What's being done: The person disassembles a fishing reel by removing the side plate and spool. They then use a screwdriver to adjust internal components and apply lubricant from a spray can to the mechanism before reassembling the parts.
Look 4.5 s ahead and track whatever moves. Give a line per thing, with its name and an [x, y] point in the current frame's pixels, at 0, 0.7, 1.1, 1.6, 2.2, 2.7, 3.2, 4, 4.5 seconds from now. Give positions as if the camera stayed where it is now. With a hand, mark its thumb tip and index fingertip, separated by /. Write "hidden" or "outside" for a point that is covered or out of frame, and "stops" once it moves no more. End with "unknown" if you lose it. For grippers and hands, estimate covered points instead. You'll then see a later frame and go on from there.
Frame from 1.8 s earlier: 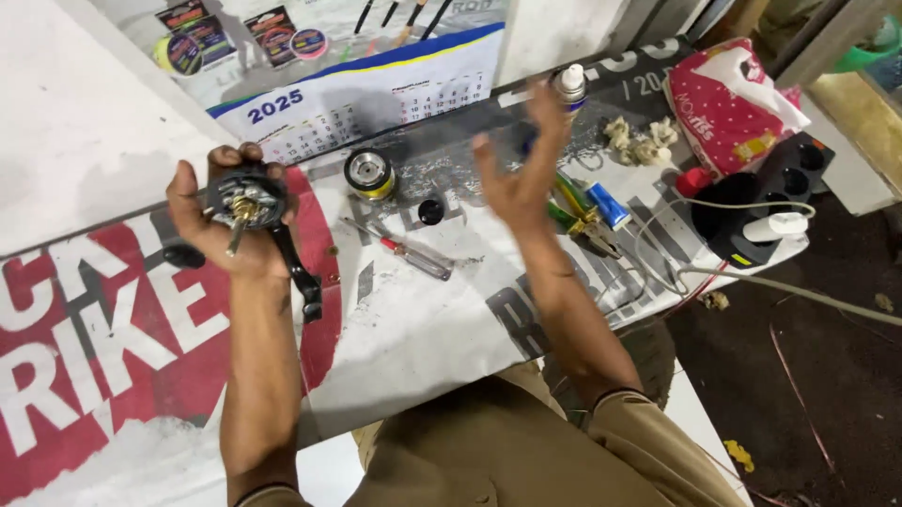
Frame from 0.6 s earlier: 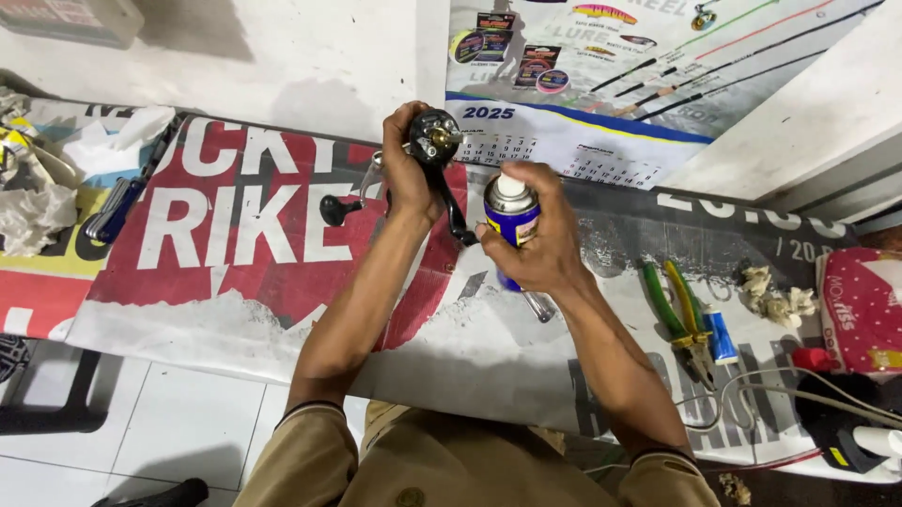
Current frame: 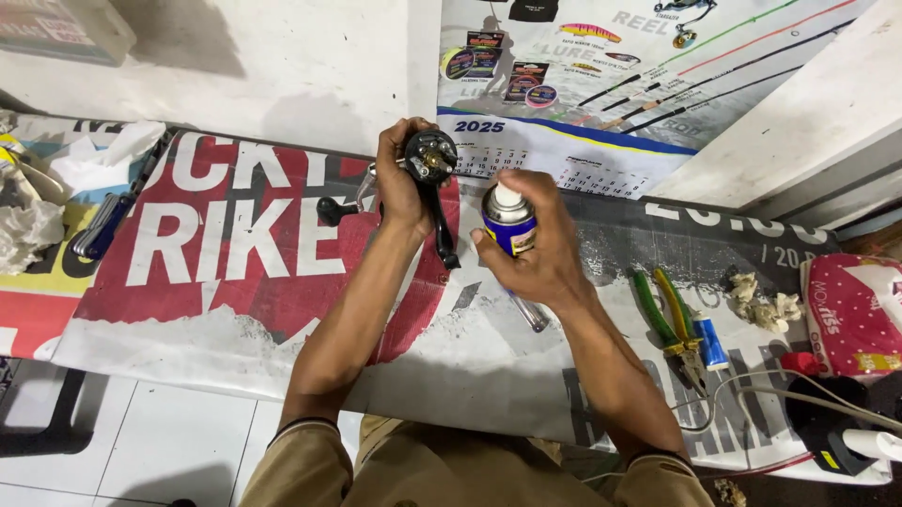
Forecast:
blue lubricant spray can: [510, 225] [520, 227] [492, 199] [502, 205] [491, 202] [499, 187] [489, 151] [558, 146] [522, 201]
right hand: [483, 233]/[512, 177] [493, 229]/[520, 187] [471, 206]/[470, 167] [476, 209]/[481, 173] [474, 210]/[472, 177] [484, 199]/[472, 157] [491, 180]/[457, 137] [537, 154]/[540, 100] [496, 205]/[503, 164]

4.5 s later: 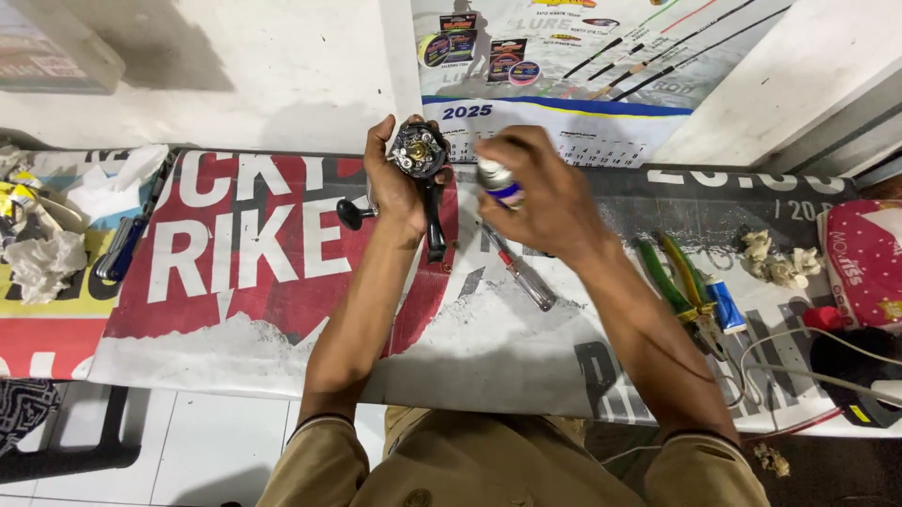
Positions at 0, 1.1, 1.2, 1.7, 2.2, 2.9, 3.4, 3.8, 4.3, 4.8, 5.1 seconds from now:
black fishing reel body with crank handle: [419, 155] [429, 166] [435, 170] [429, 173] [419, 164] [416, 161] [414, 158] [413, 156] [409, 159] [415, 164] [419, 166]
blue lubricant spray can: [505, 183] [755, 200] [737, 199] [735, 208] [725, 209] stops
left hand: [388, 121]/[416, 122] [408, 129]/[435, 134] [413, 132]/[442, 136] [404, 132]/[427, 138] [387, 124]/[415, 128] [379, 121]/[405, 125] [370, 121]/[401, 123] [354, 126]/[395, 121] [352, 120]/[394, 120] [367, 119]/[409, 130] [374, 120]/[413, 132]
right hand: [482, 190]/[482, 148] [743, 169]/[800, 159] [717, 173]/[794, 153] [726, 183]/[809, 180] [582, 200]/[619, 151] [434, 226]/[420, 189] [434, 229]/[415, 189] [422, 234]/[401, 186] [447, 208]/[437, 171] [453, 204]/[441, 155] [457, 203]/[443, 152]

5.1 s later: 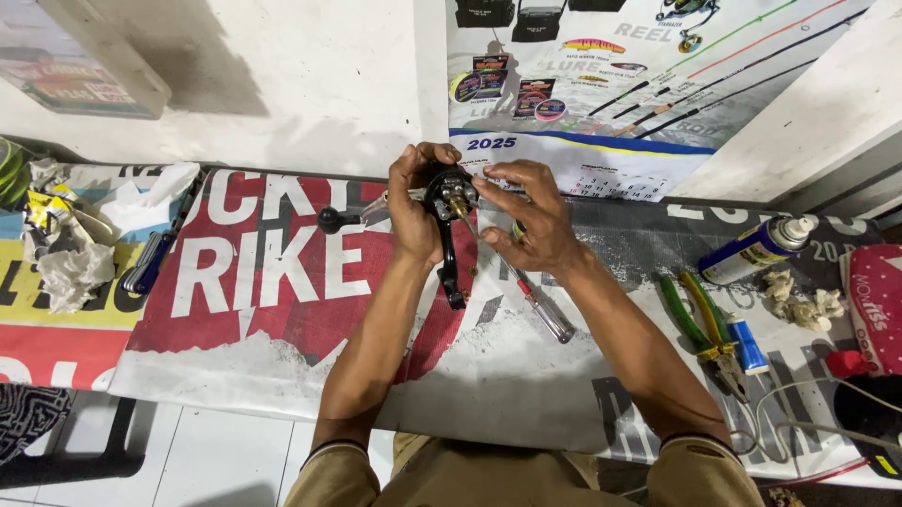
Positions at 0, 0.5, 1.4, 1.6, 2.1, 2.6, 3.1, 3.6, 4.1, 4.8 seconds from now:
black fishing reel body with crank handle: [448, 196] [441, 193] [448, 215] [450, 214] [453, 216] [458, 217] [455, 214] [448, 205] [443, 198] [440, 192]
left hand: [408, 151]/[444, 163] [415, 159]/[452, 170] [416, 138]/[471, 161] [411, 131]/[470, 154] [397, 128]/[477, 152] [395, 134]/[467, 138] [365, 142]/[473, 162] [361, 154]/[465, 152] [362, 148]/[456, 143] [349, 157]/[448, 141]
right hand: [484, 233]/[473, 184] [496, 224]/[464, 190] [463, 212]/[436, 203] [478, 191]/[444, 198] [474, 185]/[447, 201] [459, 195]/[441, 211] [474, 172]/[448, 196] [497, 200]/[445, 180] [491, 217]/[442, 170] [485, 225]/[448, 174]

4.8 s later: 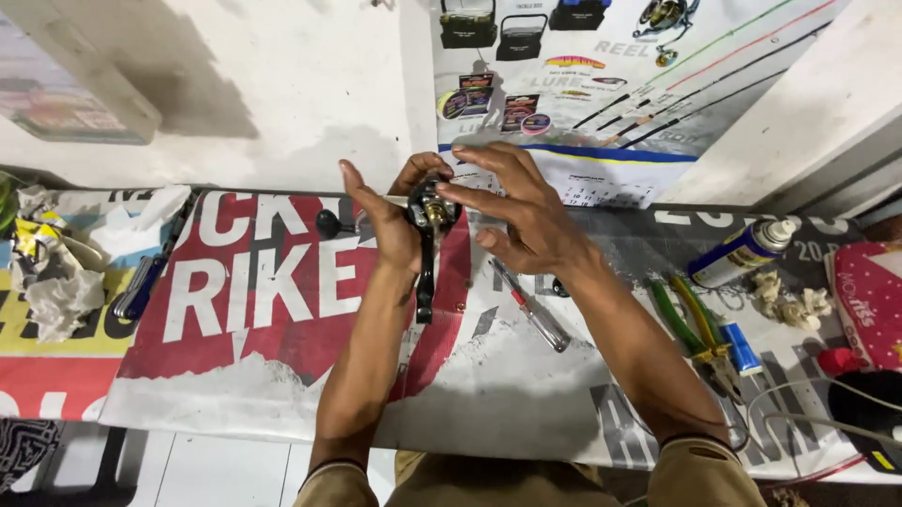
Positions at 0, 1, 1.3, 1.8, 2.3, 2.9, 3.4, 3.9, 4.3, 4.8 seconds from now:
black fishing reel body with crank handle: [431, 210] [430, 203] [440, 202] [429, 203] [426, 198] [442, 201] [438, 201] [427, 208] [444, 217] [449, 227]
left hand: [339, 178]/[437, 159] [337, 193]/[415, 160] [351, 190]/[424, 160] [335, 192]/[416, 159] [341, 185]/[422, 158] [353, 184]/[433, 164] [357, 189]/[431, 167] [338, 194]/[422, 162] [351, 191]/[448, 161] [367, 179]/[467, 171]
right hand: [476, 241]/[438, 192] [455, 282]/[442, 229] [442, 271]/[422, 227] [464, 265]/[446, 227] [450, 263]/[433, 222] [454, 253]/[447, 218] [451, 245]/[433, 225] [475, 242]/[467, 210] [458, 277]/[446, 217] [468, 265]/[440, 209]

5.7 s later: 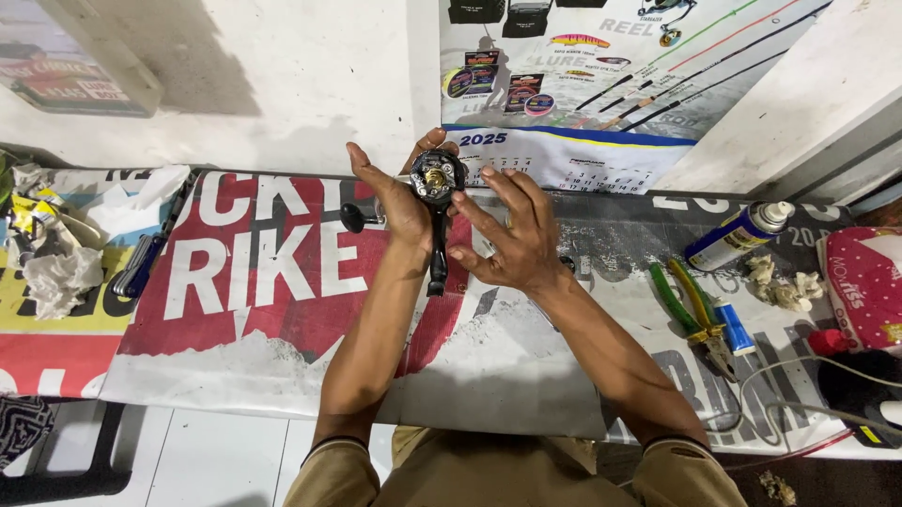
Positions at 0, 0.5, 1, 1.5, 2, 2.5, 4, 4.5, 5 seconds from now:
black fishing reel body with crank handle: [437, 180] [438, 176] [431, 173] [419, 171] [420, 172] [426, 170] [420, 178] [423, 180] [417, 185]
left hand: [350, 154]/[439, 131] [346, 157]/[432, 135] [344, 160]/[410, 127] [352, 174]/[400, 123] [380, 195]/[396, 126] [371, 167]/[404, 123] [372, 221]/[402, 134] [377, 230]/[405, 140] [385, 254]/[397, 151]
right hand: [452, 254]/[451, 198] [449, 243]/[441, 196] [447, 183]/[440, 165] [456, 189]/[452, 174] [465, 177]/[464, 170] [463, 178]/[464, 175] [460, 193]/[458, 192] [464, 193]/[464, 196] [466, 203]/[464, 195]

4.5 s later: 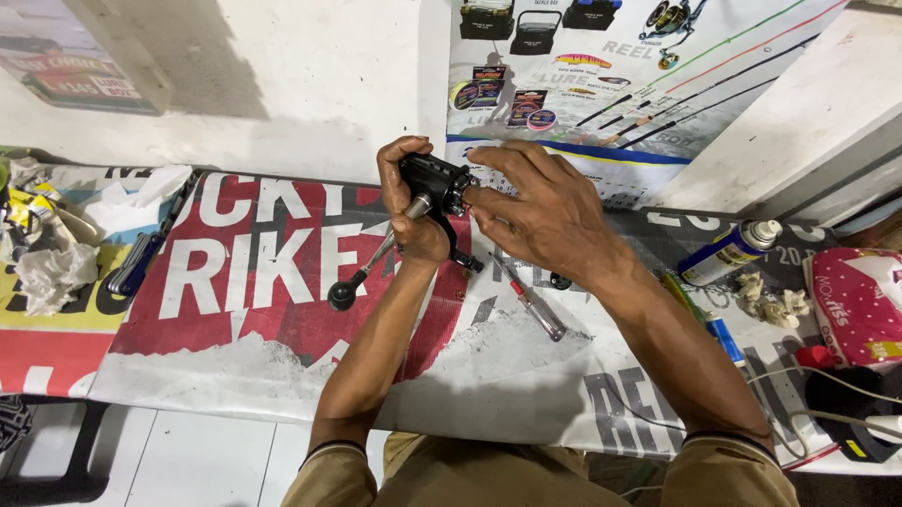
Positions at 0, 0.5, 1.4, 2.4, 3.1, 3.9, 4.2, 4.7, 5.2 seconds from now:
black fishing reel body with crank handle: [434, 186] [429, 191] [429, 189] [430, 182] [448, 181] [449, 184] [435, 177] [467, 175] [524, 165]
left hand: [388, 233]/[416, 147] [396, 257]/[409, 158] [384, 247]/[412, 159] [392, 218]/[413, 147] [416, 187]/[445, 151] [403, 146]/[439, 143] [382, 147]/[426, 141] [429, 179]/[467, 156] [439, 248]/[426, 221]
right hand: [475, 200]/[474, 203] [475, 210]/[473, 202] [481, 215]/[479, 206] [476, 208]/[484, 210] [490, 185]/[486, 223] [478, 210]/[481, 203] [493, 290]/[473, 242] [483, 269]/[495, 294] [525, 267]/[535, 300]

